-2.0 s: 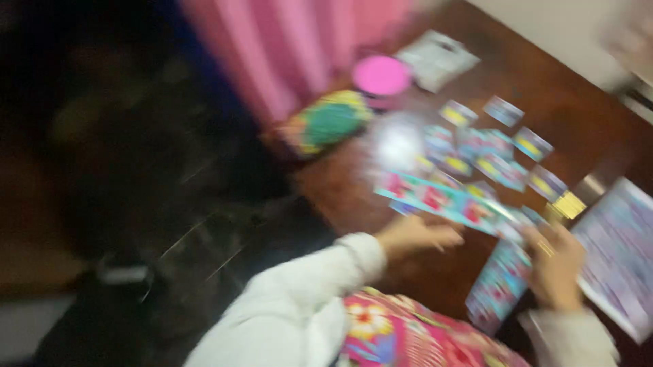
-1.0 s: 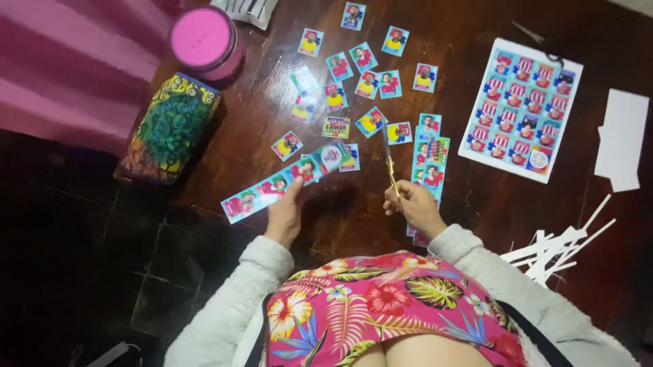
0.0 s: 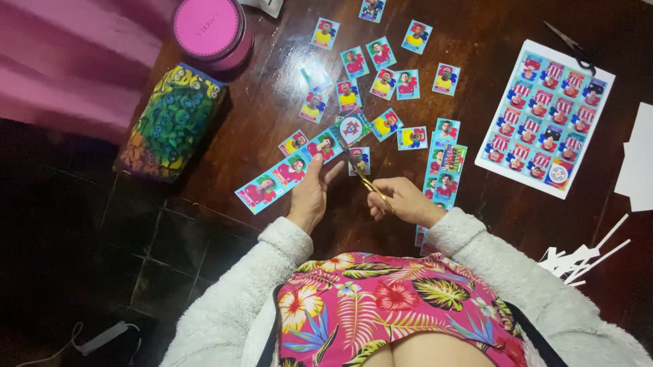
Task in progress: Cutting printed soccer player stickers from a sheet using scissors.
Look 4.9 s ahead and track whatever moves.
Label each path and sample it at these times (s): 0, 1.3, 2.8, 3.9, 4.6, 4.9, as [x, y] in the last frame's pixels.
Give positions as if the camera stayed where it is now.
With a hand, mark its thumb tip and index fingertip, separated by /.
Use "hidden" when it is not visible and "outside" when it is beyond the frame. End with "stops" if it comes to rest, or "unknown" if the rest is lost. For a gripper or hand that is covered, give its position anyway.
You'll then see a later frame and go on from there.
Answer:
gold-handled scissors: [359, 171] [361, 173] [356, 180] [390, 149] [368, 176] [367, 176]
sticker strip with crest: [303, 162] [307, 161] [287, 175] [317, 161] [325, 147] [325, 147]
right hand: [370, 196]/[374, 207] [369, 195]/[373, 204] [357, 199]/[367, 207] [388, 181]/[389, 187] [378, 205]/[381, 211] [376, 203]/[382, 212]

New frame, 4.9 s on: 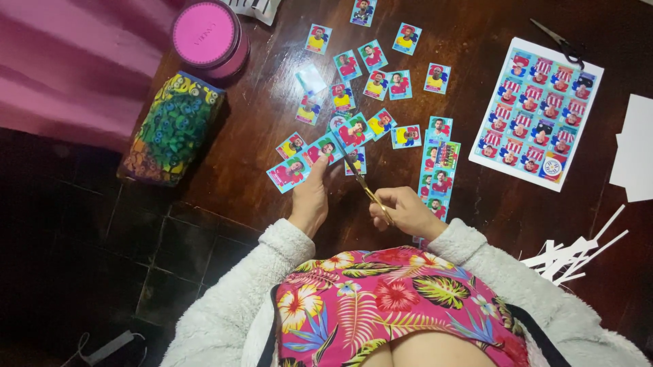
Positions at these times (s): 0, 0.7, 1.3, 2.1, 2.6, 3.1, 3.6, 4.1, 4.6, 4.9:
gold-handled scissors: [361, 180] [360, 179] [359, 179] [360, 197] [352, 191] [351, 189] [351, 189] [349, 190] [361, 199] [446, 178]
sticker strip with crest: [319, 153] [322, 153] [323, 154] [291, 144] [321, 157] [321, 156] [321, 157] [319, 162] [268, 139] [275, 122]
left hand: [322, 158]/[323, 150] [324, 158]/[325, 152] [327, 161]/[327, 155] [283, 156]/[285, 151] [308, 164]/[309, 157] [309, 164]/[310, 159] [310, 164]/[310, 160] [311, 170]/[313, 164] [266, 144]/[270, 142] [274, 134]/[269, 137]
right hand: [371, 207]/[377, 216] [369, 208]/[377, 218] [367, 208]/[376, 216] [366, 220]/[377, 226] [361, 216]/[369, 224] [360, 216]/[371, 223] [360, 217]/[370, 225] [357, 215]/[369, 222] [370, 225]/[383, 230] [431, 200]/[448, 196]

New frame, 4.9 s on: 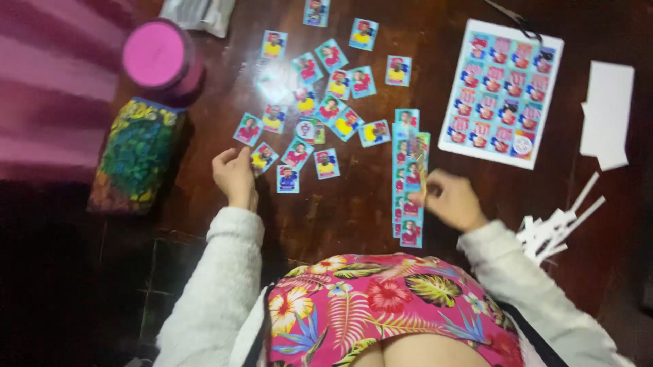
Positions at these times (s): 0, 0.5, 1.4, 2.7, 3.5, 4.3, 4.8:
gold-handled scissors: [422, 173] [394, 120] [445, 87] [335, 184] [336, 183] [359, 154] [367, 174]
sticker strip with team photo: [414, 192] [413, 181] [350, 150] [271, 172] [275, 172] [298, 198] [278, 165]
left hand: [251, 145]/[246, 150] [339, 202]/[335, 194] [343, 172]/[345, 154] [296, 162]/[291, 151] [299, 162]/[295, 153] [335, 190]/[332, 180] [284, 165]/[277, 155]
right hand: [410, 196]/[426, 191] [407, 146]/[419, 118] [418, 147]/[418, 122] [346, 212]/[351, 219] [344, 214]/[353, 221] [353, 188]/[353, 188] [368, 203]/[372, 207]

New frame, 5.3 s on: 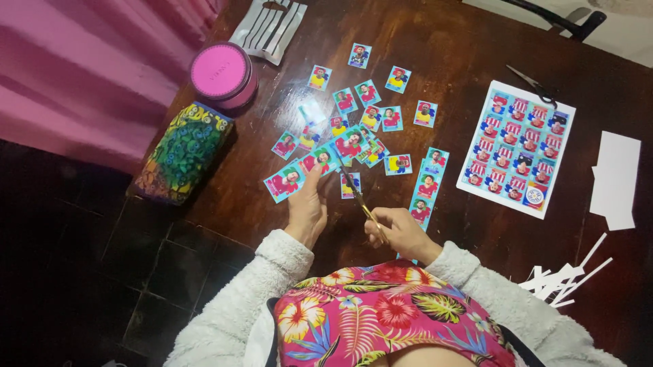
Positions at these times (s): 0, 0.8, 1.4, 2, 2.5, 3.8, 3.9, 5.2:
gold-handled scissors: [359, 199] [357, 195] [361, 195] [397, 148] [368, 194] [351, 194] [349, 195] [447, 127]
sticker strip with team photo: [316, 164] [321, 166] [309, 175] [351, 176] [318, 147] [323, 161] [321, 162] [310, 126]
sticker strip of red-shirted players: [424, 197] [424, 197] [424, 197] [424, 197] [424, 197] [424, 197] [424, 197] [433, 172]
left hand: [319, 167]/[314, 160] [323, 170]/[315, 162] [323, 171]/[319, 164] [336, 180]/[337, 171] [303, 159]/[303, 153] [306, 171]/[306, 163] [305, 172]/[305, 165] [329, 178]/[330, 175]
right hand: [367, 225]/[370, 234] [364, 222]/[369, 231] [364, 223]/[371, 230] [383, 177]/[385, 181] [379, 227]/[381, 231] [359, 221]/[369, 228] [357, 221]/[366, 228] [438, 162]/[461, 141]

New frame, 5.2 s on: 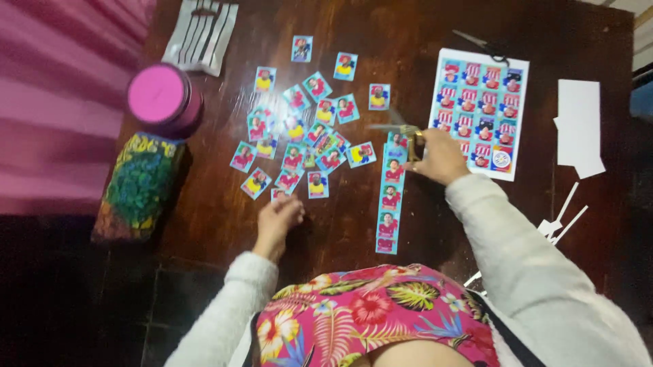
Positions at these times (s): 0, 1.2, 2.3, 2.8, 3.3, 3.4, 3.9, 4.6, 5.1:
gold-handled scissors: [404, 129] [434, 138] [340, 240] [339, 231] [332, 232] [331, 229] [330, 230] [328, 229] [342, 208]
sticker strip of red-shirted players: [393, 183] [325, 214] [263, 240] [260, 236] [261, 240] [262, 240] [264, 239] [267, 234] [259, 253]
left hand: [296, 200]/[297, 195] [345, 230]/[354, 215] [288, 223]/[291, 206] [282, 220]/[289, 203] [285, 224]/[295, 206] [286, 224]/[296, 207] [286, 224]/[297, 208] [290, 222]/[295, 208] [299, 229]/[299, 217]
right hand: [401, 166]/[421, 142] [418, 192]/[413, 173] [362, 287]/[367, 282] [350, 262]/[353, 267] [344, 264]/[349, 266] [343, 262]/[349, 264] [342, 261]/[350, 264] [339, 261]/[350, 266] [344, 239]/[350, 241]

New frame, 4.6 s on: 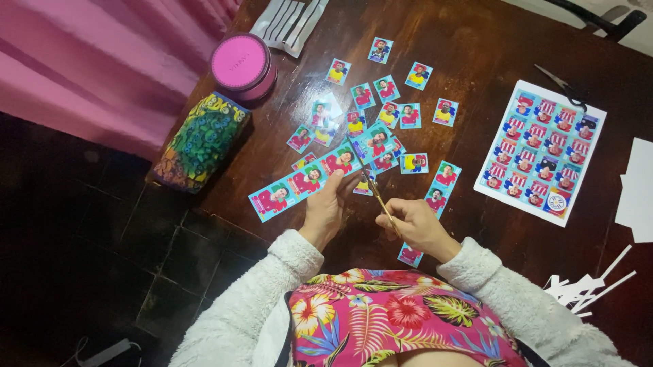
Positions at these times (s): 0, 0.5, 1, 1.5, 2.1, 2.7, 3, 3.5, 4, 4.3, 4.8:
gold-handled scissors: [372, 188] [388, 173] [405, 164] [373, 203] [374, 199] [371, 198] [379, 191] [389, 189] [368, 204] stops
sticker strip of red-shirted players: [322, 172] [309, 190] [341, 186] [325, 170] [335, 169] [336, 171] [340, 166] [334, 167] [342, 162] stops
left hand: [338, 172]/[345, 163] [344, 183]/[345, 173] [335, 190]/[335, 181] [322, 175]/[326, 167] [330, 176]/[335, 163] [329, 178]/[333, 168] [314, 181]/[318, 173] [321, 175]/[323, 171] [329, 172]/[332, 164] stops
right hand: [378, 219]/[386, 227] [385, 202]/[388, 206] [399, 193]/[402, 200] [380, 238]/[388, 237] [380, 228]/[387, 235] [378, 228]/[387, 237] [385, 222]/[392, 228] [389, 217]/[396, 222] [376, 233]/[384, 239] stops

